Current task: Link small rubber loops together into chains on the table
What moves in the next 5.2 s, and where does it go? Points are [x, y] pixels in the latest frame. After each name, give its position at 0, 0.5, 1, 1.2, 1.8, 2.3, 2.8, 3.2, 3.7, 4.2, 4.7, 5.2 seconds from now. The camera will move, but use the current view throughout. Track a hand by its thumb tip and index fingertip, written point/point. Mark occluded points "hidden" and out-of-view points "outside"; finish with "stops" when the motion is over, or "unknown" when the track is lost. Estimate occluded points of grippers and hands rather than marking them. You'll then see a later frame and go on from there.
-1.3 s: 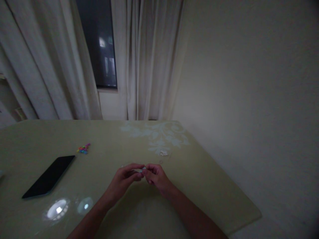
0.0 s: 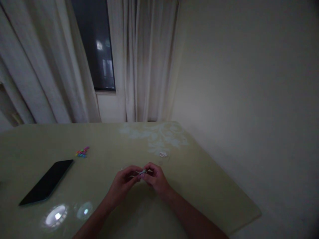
chain of small rubber loops: [143, 173] hidden hidden hidden [153, 161] [156, 173] [158, 169] [159, 166] [160, 167] [160, 168] [161, 169] [165, 158]
left hand: [143, 175]/[143, 172] [140, 178]/[147, 169] [137, 179]/[147, 170] [139, 176]/[145, 170] [128, 173]/[130, 172] [128, 175]/[130, 175] [128, 175]/[130, 173] [132, 172]/[134, 173] [147, 189]/[149, 193] [144, 193]/[145, 191] [146, 186]/[147, 192] [157, 170]/[158, 176]
right hand: [140, 174]/[145, 172] [138, 175]/[141, 176] [137, 176]/[141, 174] [136, 176]/[140, 174] [153, 159]/[153, 160] [158, 173]/[156, 172] [157, 176]/[156, 175] [161, 166]/[162, 166] [158, 165]/[158, 165] [157, 169]/[157, 169] [160, 161]/[161, 163] [169, 150]/[169, 154]

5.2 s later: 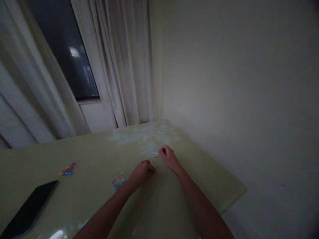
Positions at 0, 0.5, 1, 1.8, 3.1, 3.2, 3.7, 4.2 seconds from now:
chain of small rubber loops: [158, 158] [158, 159] [155, 159] [157, 157] [153, 160] [153, 160] [147, 166] [139, 174]
left hand: [150, 171]/[153, 177] [151, 171]/[153, 172] [146, 168]/[150, 168] [155, 166]/[153, 161] [146, 176]/[149, 179] [147, 175]/[149, 176] [145, 187]/[150, 184] [136, 175]/[136, 176]
right hand: [160, 149]/[161, 153] [161, 148]/[161, 151] [160, 148]/[161, 151] [159, 150]/[161, 153] [155, 154]/[156, 156] [154, 154]/[156, 156] [147, 165]/[149, 165] [139, 174]/[139, 173]

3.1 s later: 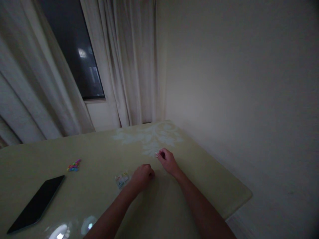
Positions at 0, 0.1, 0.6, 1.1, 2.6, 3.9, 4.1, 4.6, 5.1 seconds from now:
chain of small rubber loops: [156, 161] [156, 160] [150, 166] [142, 173] [138, 172] [139, 174] stops
left hand: [149, 176]/[152, 179] [149, 175]/[152, 176] [148, 187]/[153, 184] [140, 174]/[140, 175] [131, 172]/[134, 168] [120, 178]/[130, 175] [123, 177]/[130, 178] [126, 174]/[130, 178] [127, 174]/[129, 179]
right hand: [158, 155]/[159, 156] [157, 155]/[159, 157] [150, 165]/[152, 165] [142, 174]/[142, 173] [139, 175]/[139, 172] [140, 177]/[138, 176] stops

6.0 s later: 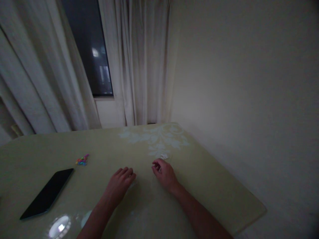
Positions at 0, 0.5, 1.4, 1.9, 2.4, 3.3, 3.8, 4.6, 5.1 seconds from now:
small clear plastic box of rubber loops: [132, 182] [135, 183] [140, 185] [143, 183] [177, 156] stops
clear plastic lid with white label: [164, 156] [164, 157] [141, 182] [143, 181] [177, 153] stops
left hand: [128, 179]/[135, 178] [126, 181]/[136, 181] [140, 190]/[142, 174] [138, 193]/[144, 174] [145, 193]/[151, 176] [145, 200]/[155, 189] stops
right hand: [154, 167]/[152, 165] [164, 162]/[166, 154] [146, 191]/[142, 177] [146, 190]/[142, 178] [174, 156]/[171, 150] [136, 203]/[131, 182] stops

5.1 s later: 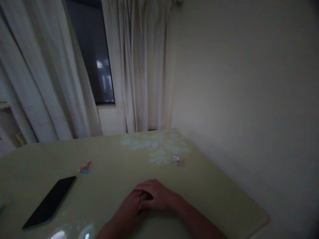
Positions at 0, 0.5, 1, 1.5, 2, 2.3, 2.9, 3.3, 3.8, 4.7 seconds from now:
small clear plastic box of rubber loops: [177, 162] [177, 162] [177, 162] [174, 163] [148, 184] [142, 193] [143, 195] [143, 195] [142, 194] [139, 190]
clear plastic lid with white label: [176, 159] [176, 159] [176, 159] [174, 160] [148, 180] [142, 190] [143, 193] [143, 191] [169, 159] [169, 163]
left hand: [146, 208]/[155, 197] [146, 208]/[155, 197] [147, 208]/[155, 196] [149, 205]/[155, 190] [143, 196]/[145, 177] [137, 201]/[140, 183] [137, 205]/[140, 187] [138, 203]/[140, 182] [136, 200]/[139, 182] [135, 196]/[139, 179]
right hand: [137, 212]/[133, 190] [137, 211]/[133, 190] [137, 212]/[133, 190] [169, 166]/[170, 156] [153, 193]/[149, 174] [148, 206]/[143, 180] [149, 209]/[145, 183] [149, 207]/[144, 181] [169, 164]/[173, 154] [171, 165]/[166, 159]

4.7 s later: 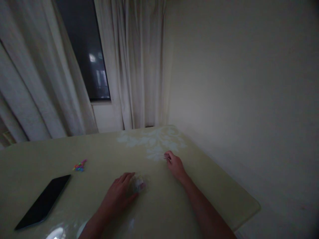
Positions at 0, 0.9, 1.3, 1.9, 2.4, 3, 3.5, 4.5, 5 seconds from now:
clear plastic lid with white label: [166, 158] [161, 160] [159, 162] [145, 176] [153, 168] [160, 160] [163, 159] [159, 162] [159, 162]
left hand: [133, 191]/[136, 175] [123, 185]/[137, 171] [120, 181]/[134, 168] [139, 184]/[135, 168] [143, 180]/[141, 181] [148, 167]/[144, 173] [134, 159]/[134, 161] [146, 166]/[145, 170] [131, 158]/[135, 165]
right hand: [168, 160]/[163, 155] [166, 163]/[160, 159] [159, 165]/[156, 162] [149, 168]/[147, 165] [155, 159]/[153, 160] [163, 154]/[160, 155] [166, 153]/[163, 154] [161, 154]/[158, 156] [162, 154]/[159, 156]

